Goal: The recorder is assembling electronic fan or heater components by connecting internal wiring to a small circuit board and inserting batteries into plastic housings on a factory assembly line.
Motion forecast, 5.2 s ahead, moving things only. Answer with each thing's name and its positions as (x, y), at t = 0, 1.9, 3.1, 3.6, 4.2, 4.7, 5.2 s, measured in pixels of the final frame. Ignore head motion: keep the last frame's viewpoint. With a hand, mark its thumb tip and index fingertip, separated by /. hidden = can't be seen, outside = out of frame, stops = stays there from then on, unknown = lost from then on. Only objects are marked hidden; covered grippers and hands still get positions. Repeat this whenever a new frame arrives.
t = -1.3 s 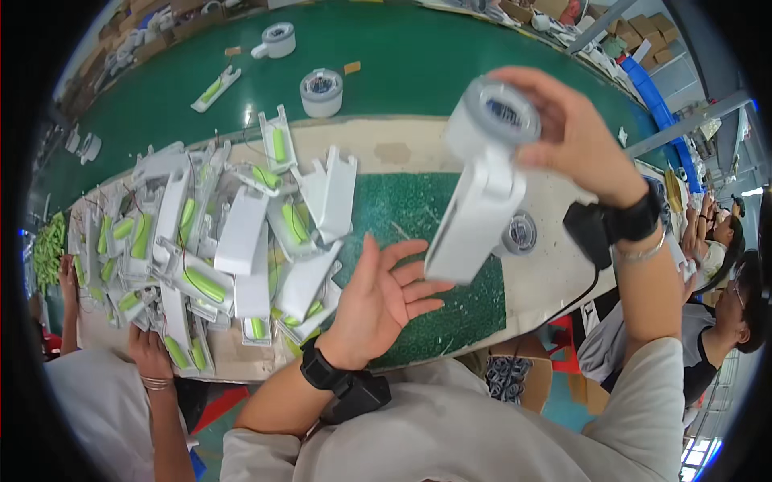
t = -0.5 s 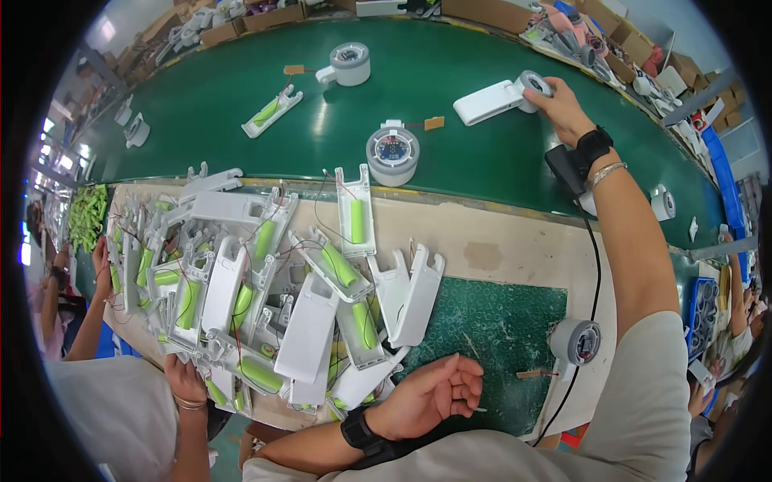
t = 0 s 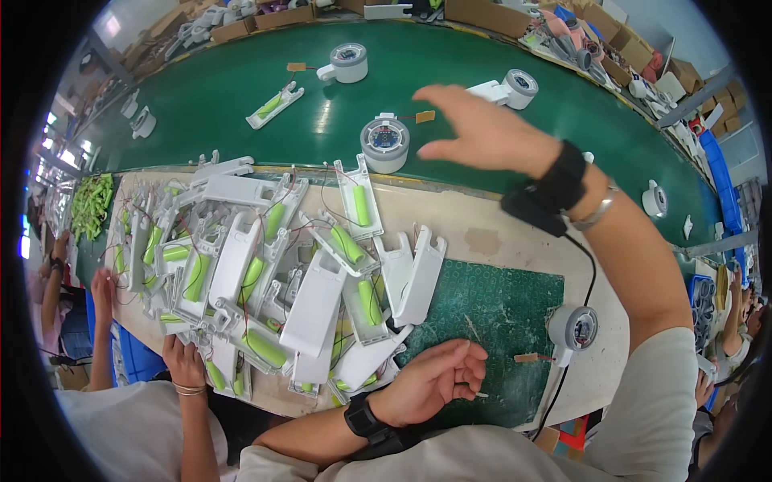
round white and grey fan head: (385, 143) (601, 311) (613, 300) stops
round white and grey fan head: (573, 328) (459, 415) (445, 407) (444, 399) (446, 398) (445, 406) (447, 412)
white housing with green battery: hidden hidden (514, 357) (486, 387) (492, 385) (495, 393) (500, 403)
left hand: (456, 343)/(480, 356) (446, 401)/(444, 395) (429, 386)/(434, 375) (449, 362)/(454, 358) (461, 371)/(463, 362) (462, 378)/(463, 365) (467, 383)/(468, 372)
right hand: (425, 150)/(426, 105) (590, 313)/(591, 295) (511, 319)/(518, 305) (482, 376)/(485, 365) (481, 374)/(482, 367) (483, 382)/(484, 377) (479, 395)/(480, 387)

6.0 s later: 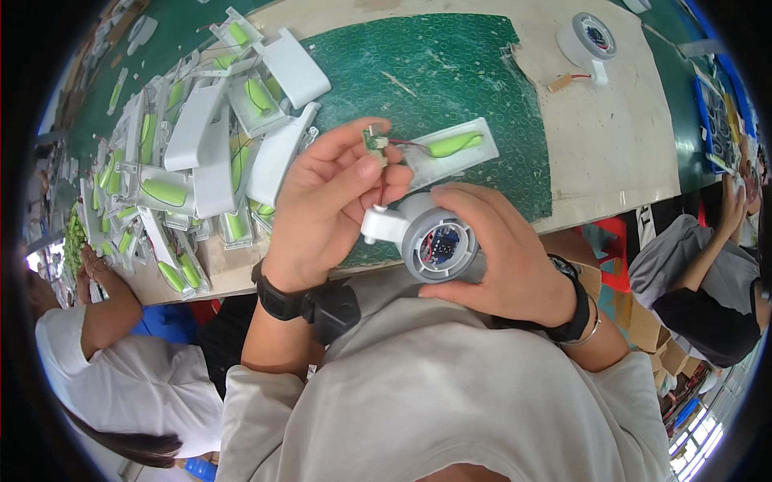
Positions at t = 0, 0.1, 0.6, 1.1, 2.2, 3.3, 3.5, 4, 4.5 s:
round white and grey fan head: (437, 243) (438, 250) (429, 340) (319, 444) (470, 188) (568, 355) (527, 200) outside outside
white housing with green battery: (449, 149) (431, 148) (346, 130) (127, 241) (389, 103) (334, 207) (375, 74) outside outside
left hand: (368, 154)/(384, 121) (358, 170)/(371, 124) (189, 326)/(178, 188) (150, 463)/(63, 369) (401, 139)/(390, 113) unknown
right hand: (433, 288)/(441, 198) (444, 300)/(446, 201) (436, 403)/(493, 333) outside (490, 226)/(489, 143) (584, 400)/outside (558, 266)/outside outside outside

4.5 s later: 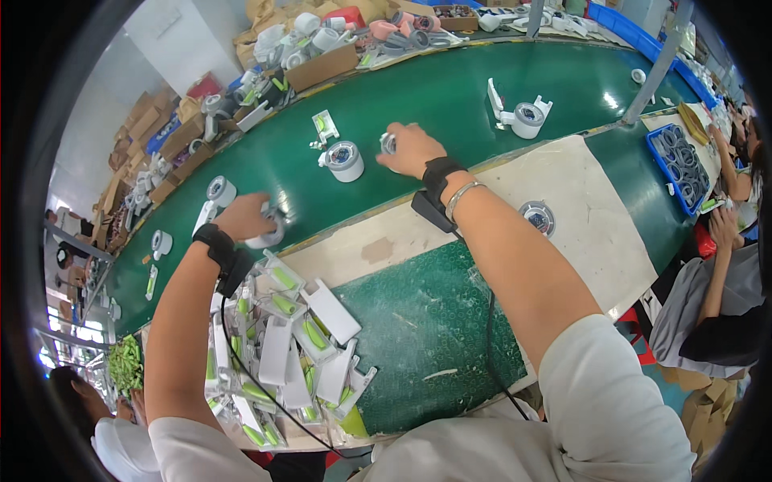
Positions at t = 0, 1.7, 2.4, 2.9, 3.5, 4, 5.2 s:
round white and grey fan head: (267, 228) (410, 401) (413, 383) (398, 395) (403, 397) (409, 398) (413, 404)
round white and grey fan head: (392, 143) (480, 266) stops
white housing with green battery: hidden hidden (392, 293) (453, 335) (460, 357) (445, 358) (425, 365)
left hand: (272, 226)/(267, 200) (390, 395)/(393, 383) (394, 396)/(395, 385) (360, 395)/(359, 385) (365, 392)/(365, 380) (392, 377)/(392, 365) (415, 387)/(410, 378)
right hand: (387, 152)/(397, 133) (402, 388)/(397, 373) (389, 292)/(372, 281) (468, 320)/(457, 316) (458, 354)/(459, 349) (452, 349)/(448, 345) (430, 391)/(433, 389)

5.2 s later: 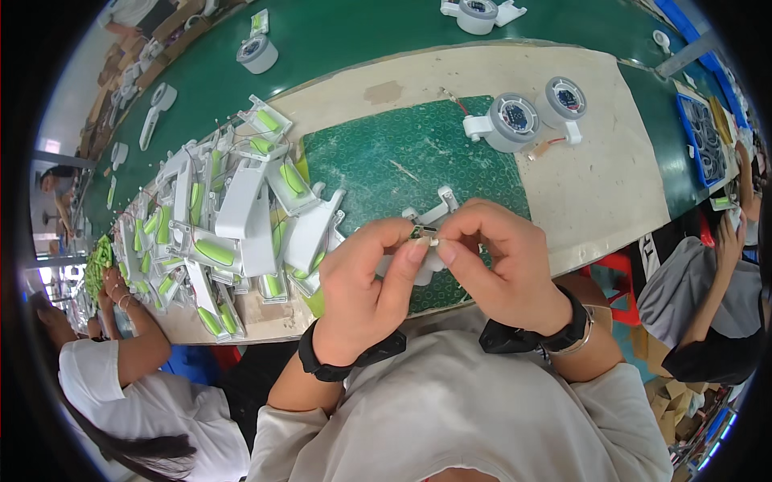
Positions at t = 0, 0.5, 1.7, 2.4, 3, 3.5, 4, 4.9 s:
round white and grey fan head: (416, 264) (424, 261) (393, 259) (611, 387) (631, 340) (630, 277) outside outside
white housing with green battery: (437, 211) (439, 216) (378, 194) (472, 331) (580, 243) (477, 161) outside (228, 20)
left hand: (418, 246)/(412, 235) (420, 240)/(412, 230) (291, 280)/(314, 227) outside/(353, 441) outside/(686, 350) (542, 256)/(544, 134) outside outside
right hand: (439, 251)/(444, 247) (440, 249)/(442, 241) (422, 276)/(402, 249) (663, 410)/(638, 334) (696, 305)/(676, 274) (701, 329)/(732, 242) outside outside

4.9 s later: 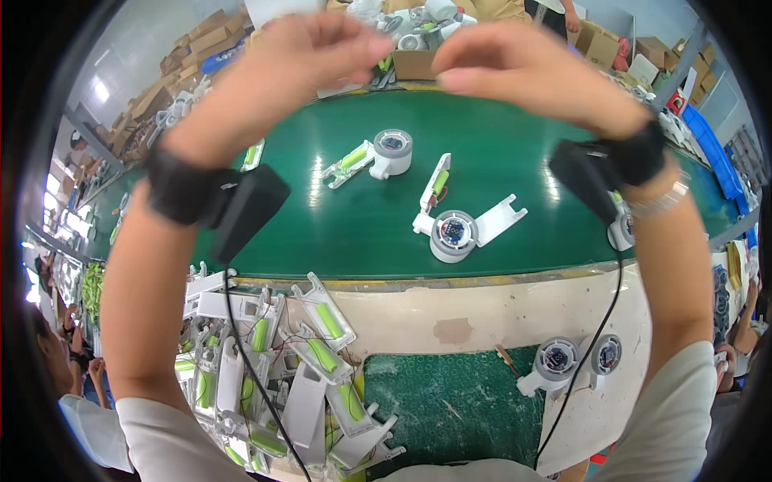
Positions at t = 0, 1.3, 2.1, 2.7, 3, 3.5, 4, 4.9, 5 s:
round white and grey fan head: (454, 235) (454, 235) (429, 234) (474, 342) (500, 434) (517, 442) stops
white housing with green battery: (437, 184) (437, 184) (437, 184) (416, 304) (463, 371) (473, 384) (471, 378) (458, 465) (458, 466)
left hand: (380, 50)/(380, 50) outside (479, 240)/(456, 184) (481, 340)/(455, 300) (498, 439)/(489, 398) (455, 436)/(454, 416) (455, 425)/(454, 410) (477, 438)/(495, 438) (459, 436)/(482, 432)
right hand: (446, 87)/(444, 82) (632, 408)/(651, 363) (645, 406)/(660, 367) (563, 450)/(567, 426) (518, 448)/(532, 404) (540, 430)/(542, 406) (507, 390)/(497, 386) (507, 468)/(504, 464) (516, 463)/(514, 461)

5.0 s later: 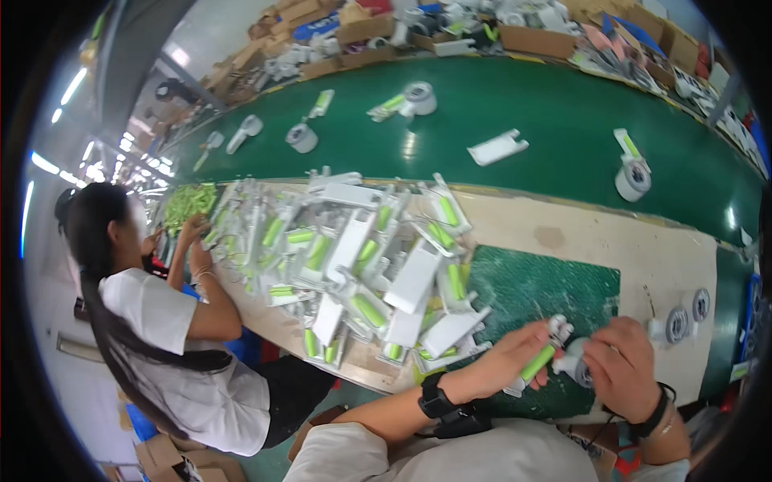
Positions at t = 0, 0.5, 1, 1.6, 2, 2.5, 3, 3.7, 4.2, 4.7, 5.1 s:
round white and grey fan head: (585, 361) (585, 361) hidden hidden hidden hidden (595, 351) (693, 161) (574, 93) (577, 83) (577, 83)
round white and grey fan head: (632, 181) (632, 181) (632, 181) (632, 181) (632, 181) (632, 181) (632, 181) (632, 181) (632, 181) (632, 181) (577, 193)
white housing with green battery: (538, 359) (541, 353) (536, 360) (535, 360) (544, 354) (545, 359) (546, 342) (614, 121) (526, 83) (532, 76) (532, 76)
white housing with green battery: (627, 146) (627, 146) (627, 146) (627, 146) (627, 146) (627, 146) (627, 146) (627, 146) (627, 146) (559, 152) (547, 156)
left hand: (544, 328)/(559, 342) (533, 323)/(554, 323) (536, 327)/(553, 333) (531, 322)/(551, 345) (544, 333)/(558, 324) (539, 331)/(554, 330) (533, 314)/(548, 313) (592, 83)/(599, 107) (521, 69)/(522, 78) (553, 146)/(578, 133) (547, 158)/(543, 139)
right hand: (588, 363)/(589, 352) (560, 363)/(571, 349) (554, 349)/(560, 342) (559, 342)/(560, 342) (552, 346)/(560, 341) (558, 351)/(568, 350) (578, 367)/(594, 332) (676, 191)/(674, 139) (567, 105)/(564, 84) (566, 186)/(550, 145) (599, 188)/(591, 183)

